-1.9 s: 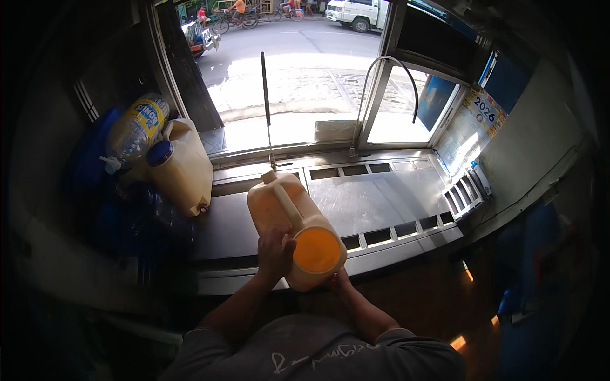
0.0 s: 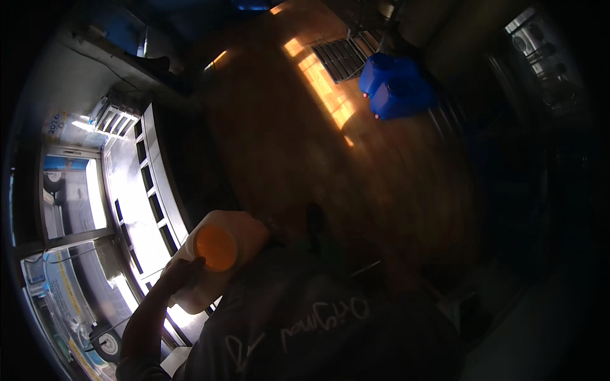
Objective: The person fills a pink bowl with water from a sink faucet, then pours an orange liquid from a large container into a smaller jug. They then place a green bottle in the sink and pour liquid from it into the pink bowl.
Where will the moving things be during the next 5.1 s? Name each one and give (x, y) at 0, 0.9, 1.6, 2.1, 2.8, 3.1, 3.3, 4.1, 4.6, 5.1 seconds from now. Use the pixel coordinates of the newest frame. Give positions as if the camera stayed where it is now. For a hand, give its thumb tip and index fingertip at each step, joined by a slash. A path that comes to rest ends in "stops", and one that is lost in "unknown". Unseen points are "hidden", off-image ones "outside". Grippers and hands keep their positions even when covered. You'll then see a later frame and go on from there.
beige plastic jug: (217, 255) (252, 175) (204, 89) (215, 26) outside outside outside outside outside outside
left hand: (201, 262)/(198, 281) (257, 173)/(251, 188) (195, 101)/(196, 114) (214, 31)/(214, 38) outside outside outside outside outside outside
right hand: (362, 229)/(364, 226) (386, 228)/(391, 224) (372, 19)/(374, 20) outside outside outside outside outside (487, 10)/(489, 15) (510, 38)/(511, 42)

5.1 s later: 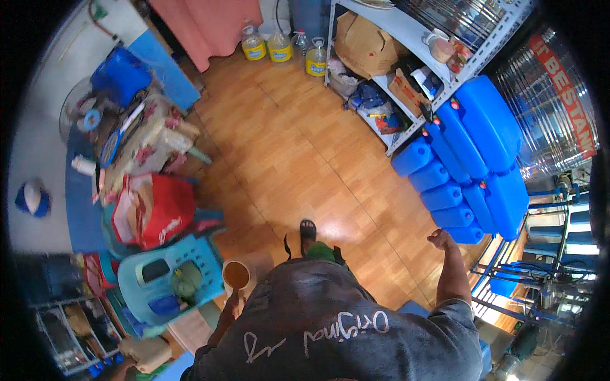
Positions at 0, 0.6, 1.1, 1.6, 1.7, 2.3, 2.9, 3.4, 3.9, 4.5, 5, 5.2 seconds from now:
beige plastic jug: (244, 277) (229, 153) (248, 94) (283, 69) (285, 63) (285, 55) stops
round blue drum lid: hidden hidden hidden hidden (333, 2) outside outside outside (299, 36) (330, 93) (330, 85) (335, 83)
left hand: (235, 284)/(243, 295) (224, 155)/(227, 169) (252, 98)/(248, 103) (281, 73)/(279, 77) (284, 66)/(283, 70) outside outside (271, 5)/(278, 12) (231, 39)/(230, 41) (239, 31)/(238, 34) (244, 34)/(242, 36) (263, 38)/(263, 39)
right hand: (427, 237)/(433, 236) (377, 116)/(384, 117) (357, 84)/(363, 87) (355, 103)/(363, 109) (342, 97)/(350, 103) outside outside outside (305, 16)/(311, 20) (336, 78)/(338, 80) (339, 73)/(344, 73) (335, 73)/(350, 74)

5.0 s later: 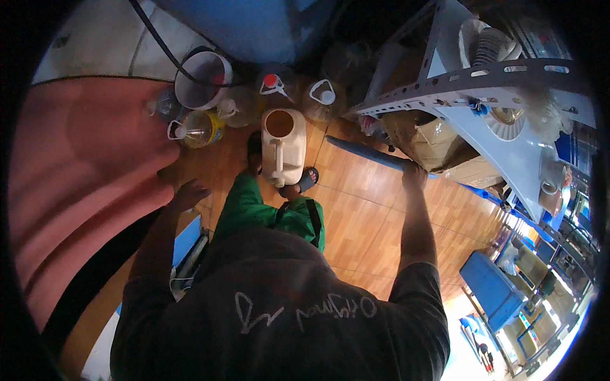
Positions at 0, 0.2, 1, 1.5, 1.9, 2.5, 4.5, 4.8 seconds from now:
beige plastic jug: (283, 146) (283, 146) (283, 146) (283, 145) (283, 147) (284, 149) outside outside
left hand: (210, 192)/(205, 187) (246, 175)/(239, 165) (251, 179)/(249, 167) (286, 163)/(290, 160) (281, 169)/(280, 165) (273, 177)/(276, 170) unknown
right hand: (404, 169)/(408, 162) (397, 169)/(420, 169) (408, 170)/(415, 169) (383, 194)/(395, 191) (343, 258)/(352, 253) (317, 250)/(324, 247) (401, 159)/(359, 183) (496, 54)/(402, 153)

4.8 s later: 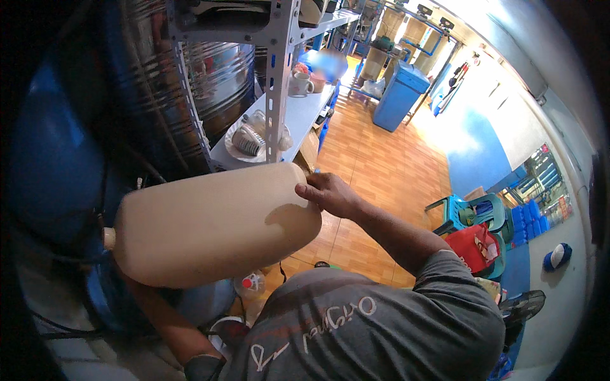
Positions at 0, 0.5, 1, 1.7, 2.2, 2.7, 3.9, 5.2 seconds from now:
beige plastic jug: (217, 226) (202, 221) (193, 219) (174, 219) (166, 204) (125, 209) (353, 235) (400, 245)
round blue drum lid: (297, 215) (297, 215) (297, 215) (297, 215) (297, 215) (297, 215) (297, 215) (321, 271)
left hand: (136, 241)/(124, 233) (125, 243)/(112, 236) (115, 239)/(102, 235) (105, 241)/(91, 240) (100, 241)/(84, 242) (85, 250)/(72, 252) (359, 240)/(353, 238) (313, 279)/(303, 277)
right hand: (296, 189)/(303, 197) (274, 194)/(282, 175) (270, 198)/(278, 176) (232, 209)/(229, 146) (163, 74)/(167, 37) (124, 67)/(135, 35) (365, 236)/(357, 223) (418, 245)/(416, 239)

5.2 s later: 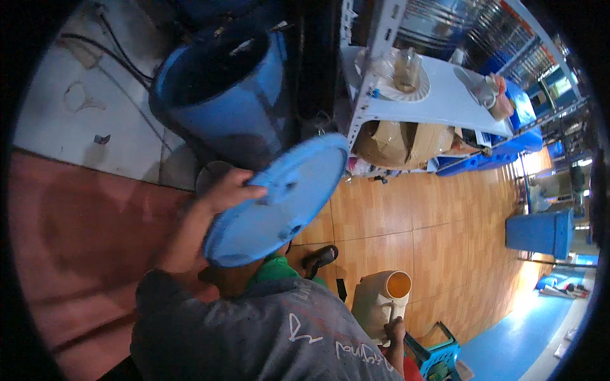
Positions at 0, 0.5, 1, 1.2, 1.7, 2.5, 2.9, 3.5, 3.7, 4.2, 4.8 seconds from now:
beige plastic jug: (381, 305) (383, 272) (387, 272) (388, 274) (384, 283) (428, 325) (454, 336) (529, 312) (539, 300) (534, 266) (525, 260)
round blue drum lid: (278, 200) (219, 72) (198, 47) (196, 62) (215, 64) hidden hidden hidden hidden hidden hidden
left hand: (263, 193)/(267, 187) (143, 99)/(156, 89) (143, 85)/(154, 76) (143, 100)/(152, 90) (192, 108)/(182, 99) (390, 191)/(378, 188) (477, 219)/(471, 214) (521, 325)/(517, 323) (533, 311)/(530, 311) (530, 269)/(527, 268) (525, 256)/(523, 251)
right hand: (387, 326)/(395, 321) (394, 294)/(402, 290) (395, 312)/(406, 306) (398, 310)/(411, 304) (394, 315)/(402, 314) (417, 338)/(421, 337) (446, 348)/(446, 351) (520, 320)/(522, 322) (532, 320)/(534, 320) (518, 325)/(514, 328) (526, 326)/(522, 328)

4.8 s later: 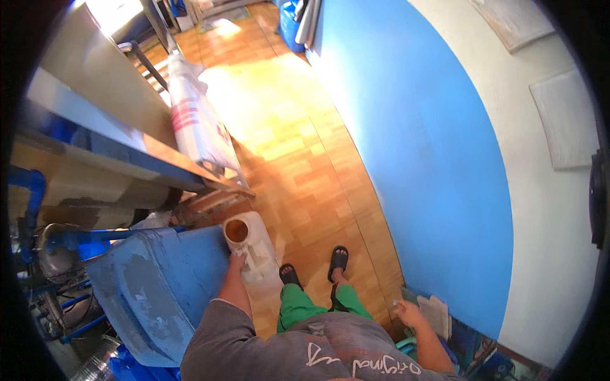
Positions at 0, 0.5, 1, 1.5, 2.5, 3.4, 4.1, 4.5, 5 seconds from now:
beige plastic jug: (251, 250) (259, 236) hidden hidden hidden hidden hidden hidden hidden
left hand: (244, 253)/(237, 250) (265, 203)/(263, 210) (269, 93)/(260, 102) (224, 8)/(218, 15) (118, 54)/(118, 60) (63, 109)/(62, 115) (38, 126)/(38, 128) (33, 133)/(32, 136) (39, 131)/(38, 134)
right hand: (394, 311)/(397, 304) (405, 165)/(407, 159) (363, 103)/(365, 101) (318, 38)/(320, 38) (211, 7)/(215, 7) (117, 49)/(118, 51) (49, 77)/(49, 76) (52, 74)/(54, 71) unknown

